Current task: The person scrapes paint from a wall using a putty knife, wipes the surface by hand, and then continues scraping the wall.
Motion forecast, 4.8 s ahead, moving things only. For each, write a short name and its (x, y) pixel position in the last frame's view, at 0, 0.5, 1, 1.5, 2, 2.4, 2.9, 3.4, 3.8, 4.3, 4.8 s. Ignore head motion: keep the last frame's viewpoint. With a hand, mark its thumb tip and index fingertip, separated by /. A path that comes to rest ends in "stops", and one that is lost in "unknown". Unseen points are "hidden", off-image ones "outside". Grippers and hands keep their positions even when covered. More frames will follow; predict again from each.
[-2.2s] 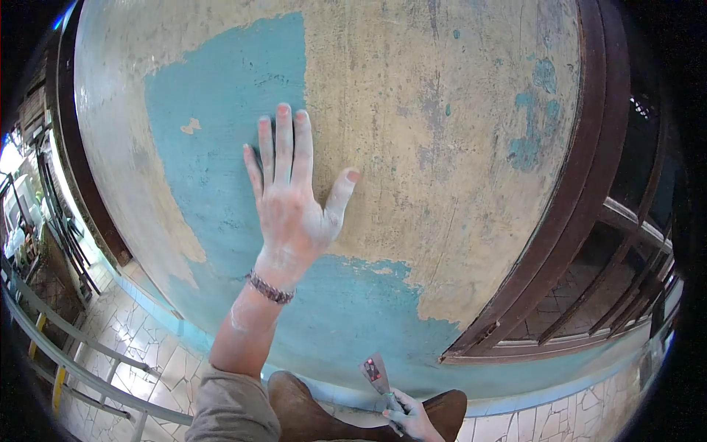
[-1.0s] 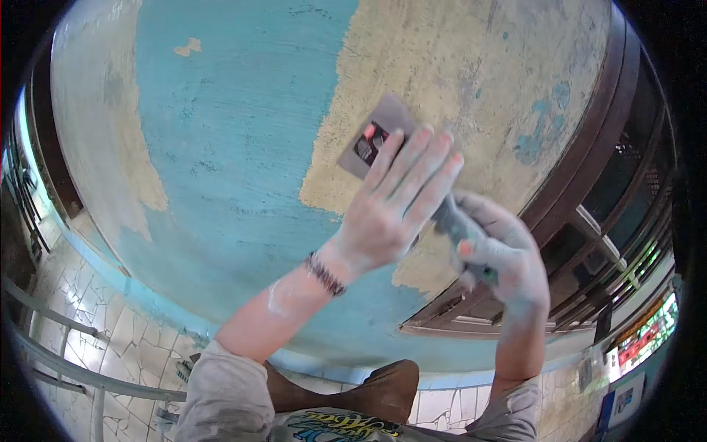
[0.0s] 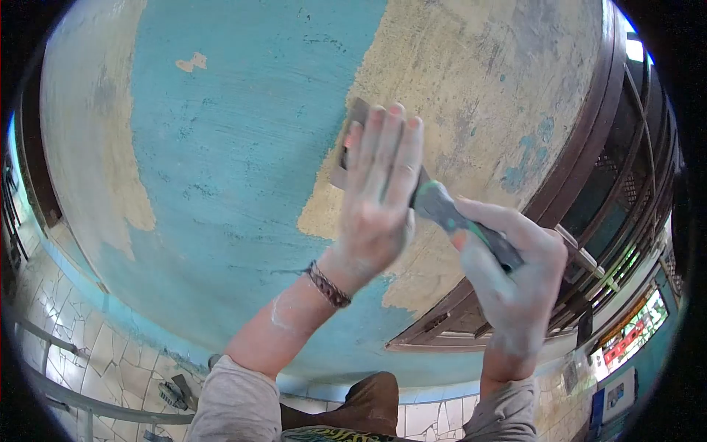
putty knife with grey-green handle: (415, 188) (422, 188) (438, 131) (465, 75) (466, 55) (441, 221) (387, 363) (408, 329) stops
left hand: (405, 173)/(409, 115) (406, 163)/(414, 105) (429, 114)/(439, 58) (458, 58)/(463, 11) (458, 51)/(465, 3) (433, 202)/(460, 161) (387, 363)/(402, 343) (412, 323)/(433, 306) (416, 320)/(432, 309) stops
right hand: (461, 231)/(461, 197) (467, 227)/(465, 193) (488, 165)/(481, 135) (535, 107)/(522, 88) (533, 86)/(525, 66) (479, 267)/(475, 236) (397, 390)/(400, 375) (416, 352)/(407, 331) (414, 347)/(401, 326) stops

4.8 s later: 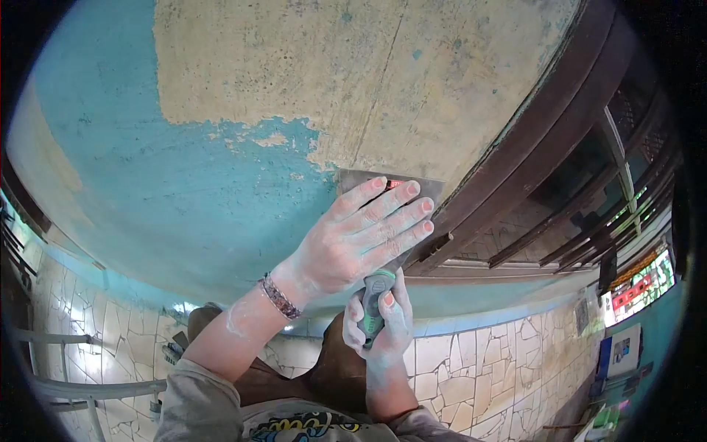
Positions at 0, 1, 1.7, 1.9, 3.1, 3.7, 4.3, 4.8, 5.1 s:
putty knife with grey-green handle: (381, 256) (378, 264) (367, 255) (360, 251) (372, 244) (367, 253) (360, 263) (359, 258) (359, 267)
left hand: (395, 247)/(424, 228) (389, 253)/(420, 236) (377, 239)/(405, 217) (371, 235)/(402, 213) (371, 230)/(401, 197) (347, 235)/(344, 187) (334, 239)/(337, 191) (331, 237)/(332, 191) (328, 243)/(330, 196)
right hand: (391, 293)/(374, 258) (389, 300)/(370, 270) (375, 291)/(364, 252) (370, 287)/(359, 250) (389, 287)/(381, 240) (397, 300)/(399, 249) (388, 310)/(385, 266) (385, 303)/(384, 255) (379, 308)/(381, 262)

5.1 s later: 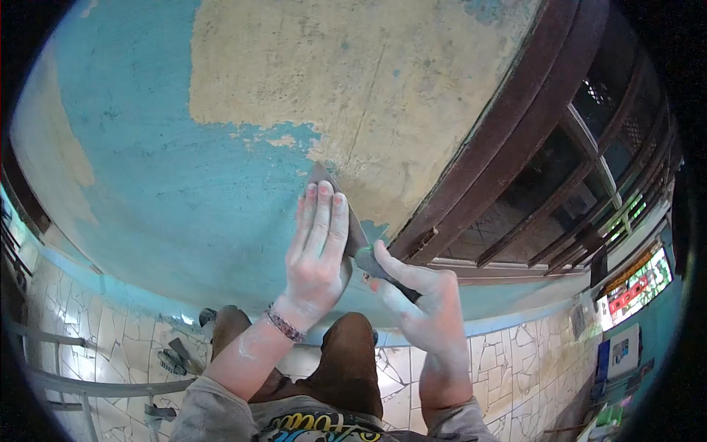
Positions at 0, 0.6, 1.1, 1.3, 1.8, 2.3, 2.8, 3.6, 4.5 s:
putty knife with grey-green handle: (353, 248) (342, 260) (344, 261) (326, 249) (354, 263) (357, 243) (363, 248) (354, 244) (344, 234)
left hand: (326, 231)/(329, 187) (325, 245)/(333, 206) (326, 249)/(337, 211) (313, 238)/(322, 201) (361, 252)/(387, 229) (368, 233)/(391, 215) (377, 235)/(399, 217) (367, 232)/(385, 211) (358, 218)/(378, 201)
right hand: (371, 283)/(371, 241) (359, 299)/(364, 262) (354, 294)/(360, 260) (340, 291)/(347, 255) (367, 284)/(358, 253) (369, 261)/(358, 233) (378, 266)/(359, 243) (367, 266)/(341, 248) (358, 253)/(346, 229)

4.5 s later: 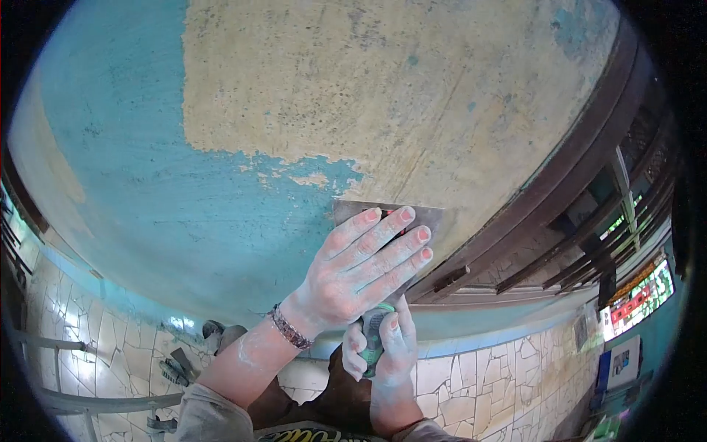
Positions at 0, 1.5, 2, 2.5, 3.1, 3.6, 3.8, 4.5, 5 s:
putty knife with grey-green handle: (380, 288) (385, 288) (386, 286) (390, 286) (396, 287) (392, 292) (399, 273) (402, 293) (392, 276)
left hand: (400, 276)/(423, 254) (410, 275)/(431, 242) (405, 272)/(433, 246) (414, 269)/(444, 242) (420, 266)/(445, 242) (417, 273)/(437, 243) (428, 262)/(450, 228) (423, 277)/(447, 249) (412, 263)/(442, 235)
right hand: (395, 311)/(377, 275) (401, 311)/(377, 271) (403, 309)/(379, 273) (409, 304)/(392, 264) (411, 305)/(391, 268) (405, 310)/(384, 272) (414, 292)/(391, 255) (416, 310)/(396, 275) (407, 295)/(386, 256)

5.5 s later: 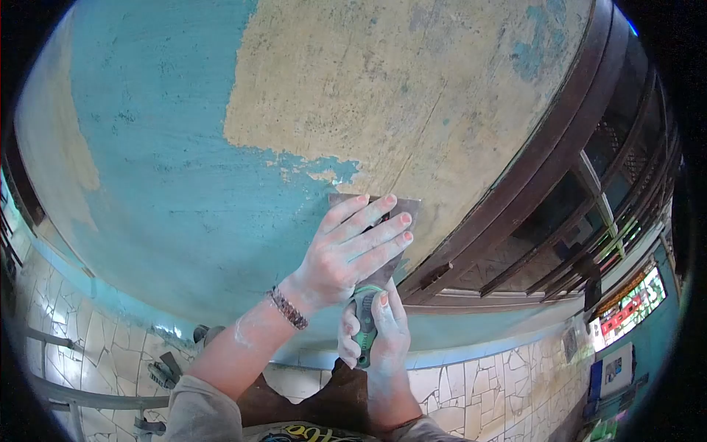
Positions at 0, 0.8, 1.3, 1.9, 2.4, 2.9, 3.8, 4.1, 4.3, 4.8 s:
putty knife with grey-green handle: (370, 276) (365, 272) (370, 261) (379, 260) (360, 267) (346, 269) (360, 265) (361, 267) (360, 265) (353, 275)
left hand: (387, 258)/(407, 237) (384, 255)/(405, 234) (389, 248)/(412, 224) (389, 238)/(420, 219) (344, 312)/(345, 301) (336, 305)/(342, 303) (345, 287)/(356, 299) (350, 292)/(359, 304) (349, 287)/(357, 298) (341, 294)/(352, 304)
right hand: (383, 292)/(363, 265) (378, 287)/(361, 259) (383, 278)/(368, 250) (393, 276)/(367, 257) (358, 275)/(358, 268) (350, 232)/(335, 231) (367, 219)/(353, 224) (369, 217)/(354, 223) (368, 214)/(354, 219) (361, 224)/(347, 226)

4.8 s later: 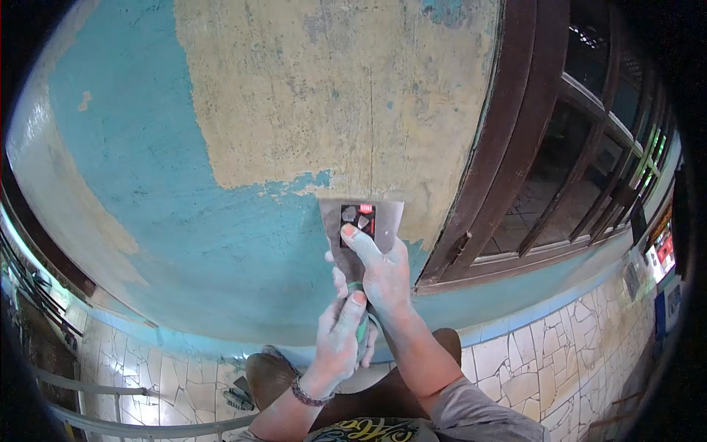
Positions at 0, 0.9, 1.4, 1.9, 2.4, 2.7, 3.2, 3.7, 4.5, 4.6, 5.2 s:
putty knife with grey-green handle: (358, 269) (363, 266) (358, 243) (409, 309) (422, 246) (397, 196) (366, 216) (395, 191) (442, 180) (410, 172) (405, 175)
left hand: (351, 288)/(369, 295) (358, 285)/(374, 287) (354, 269)/(371, 274) (380, 343)/(374, 333) (424, 234)/(419, 227) (415, 197)/(399, 192) (401, 190)/(377, 203) (422, 171)/(393, 185) (448, 169)/(417, 168) (435, 166)/(404, 167) (442, 166)/(410, 169)
right hand: (348, 223)/(341, 226) (352, 219)/(346, 225) (350, 197)/(340, 208) (406, 329)/(398, 326) (459, 289)/(464, 242) (524, 143)/(492, 197) (411, 166)/(429, 202) (515, 139)/(495, 203) (631, 151)/(579, 199) (535, 116)/(520, 170) (539, 105)/(521, 172)

